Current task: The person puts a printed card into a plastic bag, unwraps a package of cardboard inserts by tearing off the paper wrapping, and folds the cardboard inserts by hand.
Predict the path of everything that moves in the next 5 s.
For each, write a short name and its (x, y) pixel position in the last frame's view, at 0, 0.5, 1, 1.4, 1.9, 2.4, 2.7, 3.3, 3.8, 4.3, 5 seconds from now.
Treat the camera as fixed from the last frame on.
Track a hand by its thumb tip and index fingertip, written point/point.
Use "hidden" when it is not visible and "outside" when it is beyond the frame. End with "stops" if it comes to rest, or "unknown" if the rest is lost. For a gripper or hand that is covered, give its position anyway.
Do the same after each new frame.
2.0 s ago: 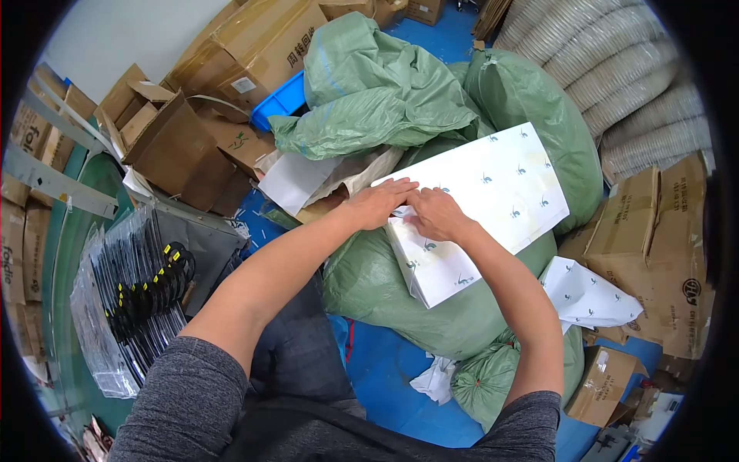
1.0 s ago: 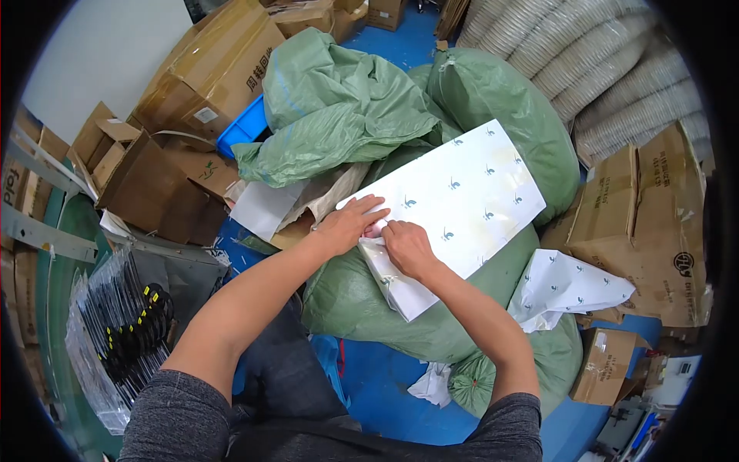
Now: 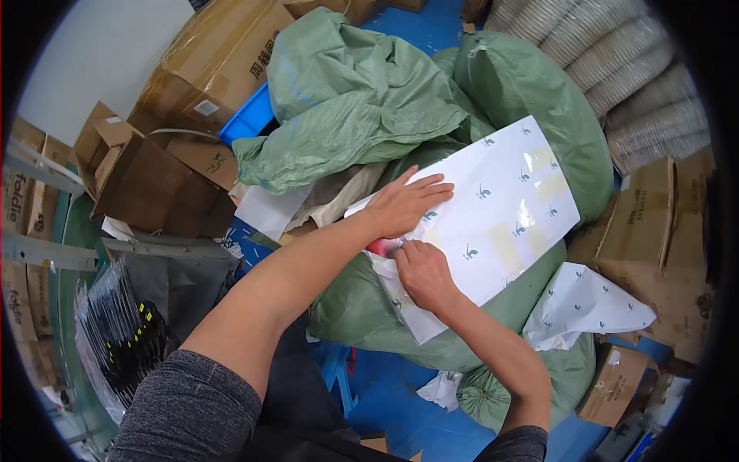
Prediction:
white paper wrapping with green logos: (468, 222) (462, 225) (466, 225) (470, 233) (459, 233) (458, 236) (450, 249) stops
torn scrap of white paper: hidden hidden hidden hidden hidden hidden hidden hidden hidden (351, 409) (339, 388)
left hand: (423, 205)/(448, 192) (420, 207)/(445, 193) (423, 208)/(445, 194) (423, 207)/(448, 192) (420, 206)/(446, 193) (408, 253)/(406, 247) (390, 302)/(381, 295) (402, 330)/(394, 320) (387, 342)/(384, 338) (360, 400)/(364, 391) (398, 339)/(397, 333)
right hand: (399, 262)/(402, 258) (410, 254)/(414, 248) (411, 279)/(416, 274) (375, 319)/(375, 317) (311, 316)/(315, 305) (298, 317)/(305, 298) (348, 368)/(341, 359) (430, 293)/(443, 271) (415, 287)/(443, 266) (419, 287)/(445, 264) (419, 302)/(441, 276)

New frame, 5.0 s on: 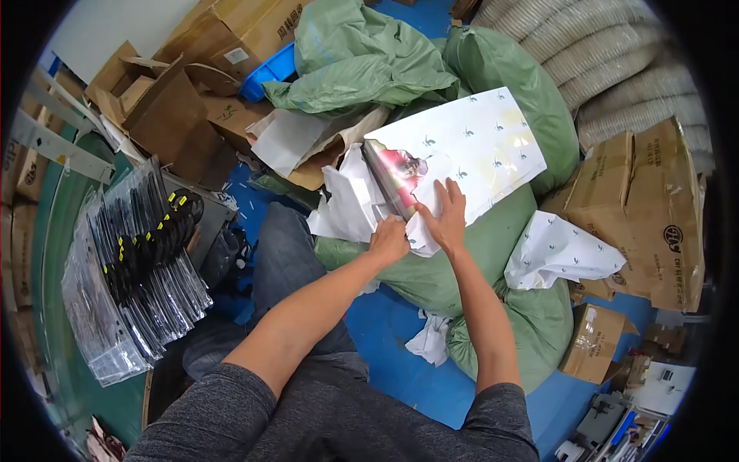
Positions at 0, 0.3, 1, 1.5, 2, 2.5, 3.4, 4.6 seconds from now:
white paper wrapping with green logos: (448, 165) (449, 166) (447, 170) (443, 180) (447, 169) (467, 163) (460, 156) (467, 154)
stack of printed Creepy Clown cardboard inserts: (398, 173) (398, 173) (398, 173) (398, 173) (398, 173) (398, 173) (398, 173) (420, 179)
left hand: (407, 245)/(405, 240) (437, 256)/(436, 256) (399, 315)/(403, 307) (348, 230)/(347, 216) (401, 208)/(400, 203) (413, 260)/(408, 247) (395, 259)/(403, 255) (410, 193)/(415, 200)
right hand: (425, 207)/(440, 187) (424, 206)/(439, 184) (424, 223)/(437, 197) (416, 291)/(414, 274) (427, 224)/(425, 206) (469, 222)/(470, 218) (419, 235)/(422, 222) (430, 231)/(431, 225)

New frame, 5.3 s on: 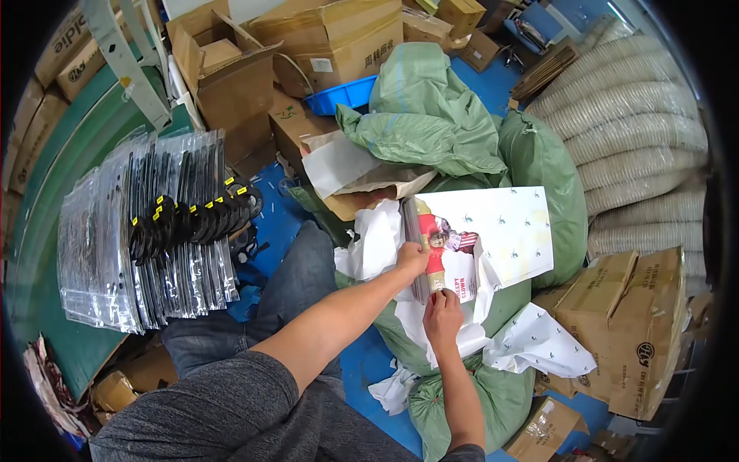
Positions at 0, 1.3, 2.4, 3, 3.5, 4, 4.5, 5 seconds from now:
stack of printed Creepy Clown cardboard inserts: (450, 248) (402, 265) (320, 384) hidden hidden hidden (56, 388) (76, 395)
left hand: (426, 252)/(426, 259) (331, 260)/(334, 264) (249, 431)/(273, 405) unknown
right hand: (431, 298)/(436, 290) (398, 299)/(398, 294) (421, 343)/(410, 328) (455, 415)/(465, 385) unknown

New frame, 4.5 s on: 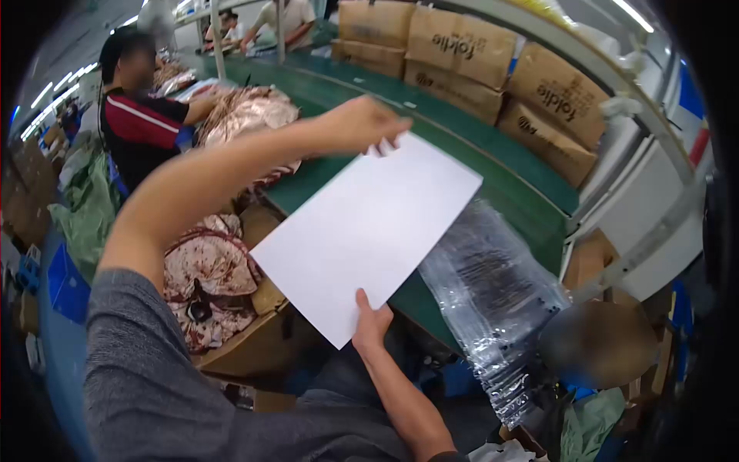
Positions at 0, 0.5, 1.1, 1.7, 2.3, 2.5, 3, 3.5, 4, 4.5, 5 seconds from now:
stack of printed Creepy Clown cardboard inserts: (367, 231) (338, 240) (349, 233) (353, 238) (355, 235) (350, 236) (352, 233) (352, 231) (358, 234) (357, 238) (352, 235)
left hand: (391, 122)/(380, 134) (285, 274)/(303, 277) (303, 270)/(306, 277) (294, 260)/(299, 263) (297, 257)/(302, 261) (297, 257)/(301, 261) (306, 267)/(310, 270) (306, 267)/(310, 269) (305, 268)/(309, 270) (307, 273)/(312, 275) (280, 243)/(282, 221)
right hand: (364, 291)/(365, 290) (351, 290)/(353, 291) (348, 284)/(349, 289) (362, 289)/(363, 292) (366, 256)/(366, 243) (350, 252)/(348, 236) (350, 248)/(348, 235) (343, 248)/(339, 233) (337, 282)/(334, 250) (367, 316)/(363, 287) (371, 307)/(363, 285)

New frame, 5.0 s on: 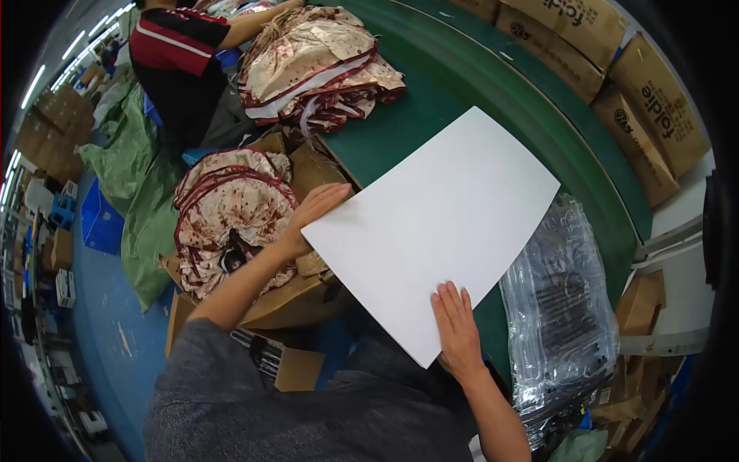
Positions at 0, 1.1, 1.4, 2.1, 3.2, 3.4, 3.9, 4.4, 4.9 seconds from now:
stack of printed Creepy Clown cardboard inserts: (435, 229) (446, 228) (447, 224) (445, 225) (457, 221) (457, 218) (461, 209) (467, 206) (467, 203)
left hand: (338, 217)/(345, 191) (357, 223)/(370, 215) (358, 220)/(370, 212) (353, 224)/(362, 218) (358, 217)/(365, 213) (359, 216)/(366, 212) (365, 207)/(366, 204) (380, 195)/(372, 195) (386, 192)/(367, 190)
right hand: (438, 323)/(436, 297) (453, 320)/(457, 308) (458, 321)/(461, 311) (456, 323)/(460, 310) (460, 323)/(468, 308) (459, 322)/(466, 307) (469, 314)/(470, 315) (487, 295)/(486, 309) (490, 285)/(494, 305)

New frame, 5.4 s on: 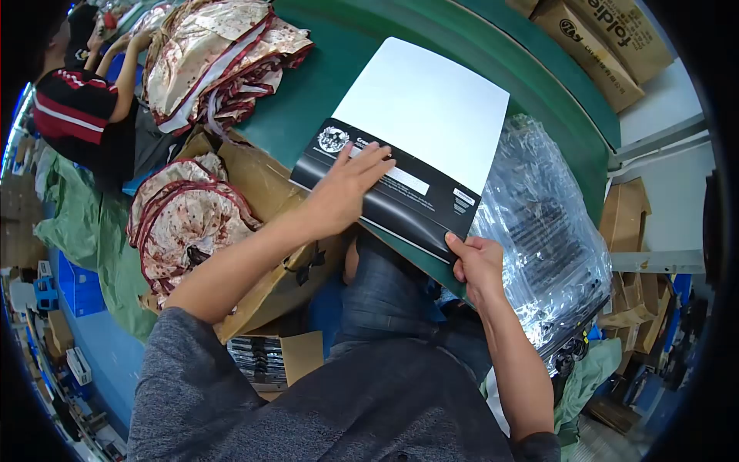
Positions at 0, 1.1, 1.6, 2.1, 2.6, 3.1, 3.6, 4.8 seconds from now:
stack of printed Creepy Clown cardboard inserts: (410, 150) (398, 133) (414, 134) (420, 142) (418, 136) (416, 144) (399, 142) (381, 160)
left hand: (364, 177)/(382, 150) (369, 184)/(375, 146) (370, 176)/(373, 135) (395, 187)/(402, 150) (369, 178)/(383, 144) (367, 169)/(384, 125) (331, 200)/(333, 191) (335, 255)/(331, 217)
right hand: (452, 236)/(461, 252) (403, 179)/(406, 153) (402, 179)/(407, 155) (415, 194)/(416, 168) (417, 189)/(418, 163) (420, 196)/(431, 167) (406, 232)/(406, 222) (399, 274)/(415, 240)

